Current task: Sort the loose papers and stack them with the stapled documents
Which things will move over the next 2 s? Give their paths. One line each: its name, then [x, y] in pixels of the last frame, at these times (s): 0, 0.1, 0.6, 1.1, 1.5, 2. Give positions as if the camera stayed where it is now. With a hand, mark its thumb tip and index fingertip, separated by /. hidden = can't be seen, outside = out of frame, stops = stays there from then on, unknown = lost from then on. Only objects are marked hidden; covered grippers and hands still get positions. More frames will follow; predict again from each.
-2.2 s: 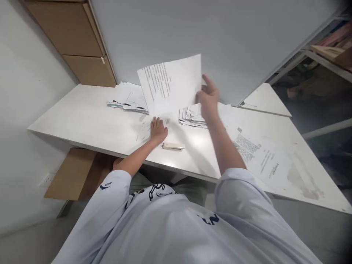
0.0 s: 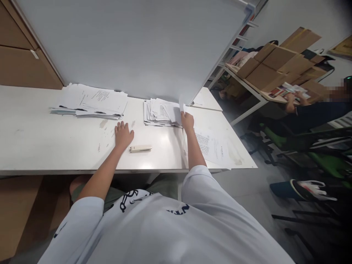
folded sheet with short text lines: [181, 111] [179, 106] [164, 147] [170, 152] [171, 155] [172, 152]
left hand: [132, 130]/[128, 124] [129, 128]/[128, 123] [163, 153]/[164, 146] [151, 153]/[150, 151] [151, 156]/[149, 151] [148, 156]/[151, 147]
right hand: [182, 112]/[180, 115] [181, 115]/[179, 114] [154, 174]/[152, 160] [184, 156]/[189, 145] [185, 158]/[185, 154] [188, 158]/[186, 153]

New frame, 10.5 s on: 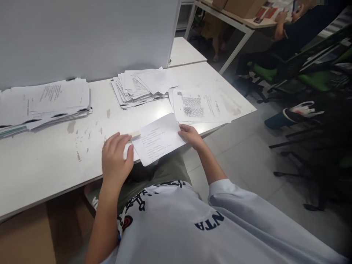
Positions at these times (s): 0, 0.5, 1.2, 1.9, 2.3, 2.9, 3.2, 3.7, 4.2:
folded sheet with short text lines: [157, 139] [152, 137] [174, 112] [58, 100] [55, 98] stops
folded sheet with faint table: [158, 80] [158, 80] [158, 80] [158, 80] [158, 80] [166, 81] [157, 81] [169, 72] [181, 112]
left hand: [130, 148]/[132, 138] [139, 121]/[138, 117] [102, 125]/[105, 118] [86, 137]/[83, 130] [86, 133]/[81, 126] unknown
right hand: [179, 133]/[175, 130] [174, 133]/[169, 130] [196, 113]/[194, 108] [78, 98]/[89, 88] [145, 85]/[154, 78] [156, 93]/[161, 91] [158, 89]/[161, 91] [176, 73]/[173, 76] [172, 130]/[171, 121]

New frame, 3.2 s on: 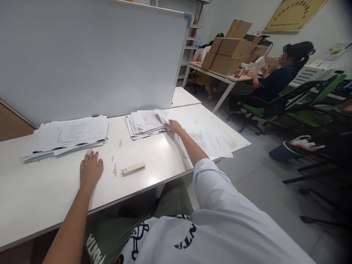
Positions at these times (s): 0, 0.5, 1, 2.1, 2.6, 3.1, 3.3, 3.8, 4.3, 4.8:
folded sheet with faint table: [164, 118] [173, 113] [184, 145] [185, 159] [176, 168] [172, 178] [178, 180] [178, 178] [176, 175] [173, 171]
left hand: [100, 159]/[97, 153] [101, 159]/[98, 153] [101, 158]/[98, 152] [102, 158]/[98, 153] [160, 191]/[160, 181] [165, 188]/[163, 187] [166, 186]/[165, 187] [161, 183]/[161, 181] [157, 183]/[154, 180] [159, 188]/[147, 176]
right hand: [165, 124]/[167, 125] [179, 113]/[177, 115] [177, 159]/[176, 151] [176, 178]/[178, 163] [179, 189]/[169, 178] [183, 202]/[175, 197] [180, 194]/[176, 190] [172, 194]/[172, 198] [170, 189]/[171, 196] [169, 184]/[168, 181]

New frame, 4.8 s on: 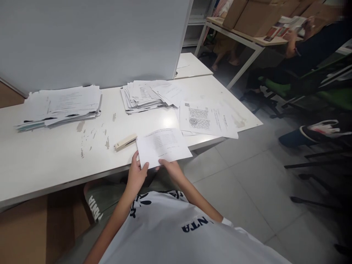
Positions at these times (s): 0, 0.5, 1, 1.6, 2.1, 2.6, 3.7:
folded sheet with faint table: [163, 147] [154, 139] [153, 142] [151, 142] [149, 143] stops
left hand: [148, 162]/[139, 151] [138, 144]/[132, 132] [139, 145]/[135, 132] [136, 144]/[137, 134] stops
right hand: [159, 159]/[159, 157] [149, 155]/[148, 144] [146, 155]/[146, 147] [147, 155]/[145, 147] [146, 155]/[144, 148] [146, 156]/[145, 147] [145, 155]/[143, 151]

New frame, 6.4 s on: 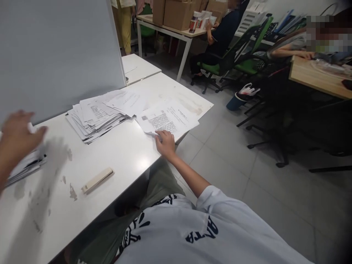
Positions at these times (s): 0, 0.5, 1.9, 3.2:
stamped document with QR code: [166, 122] [168, 123] [127, 169] [126, 147]
white sheet with light print: hidden hidden [160, 124] [138, 141]
right hand: [157, 136]/[155, 131] [175, 147]/[171, 143] [177, 131]/[172, 130] [155, 133]/[160, 114]

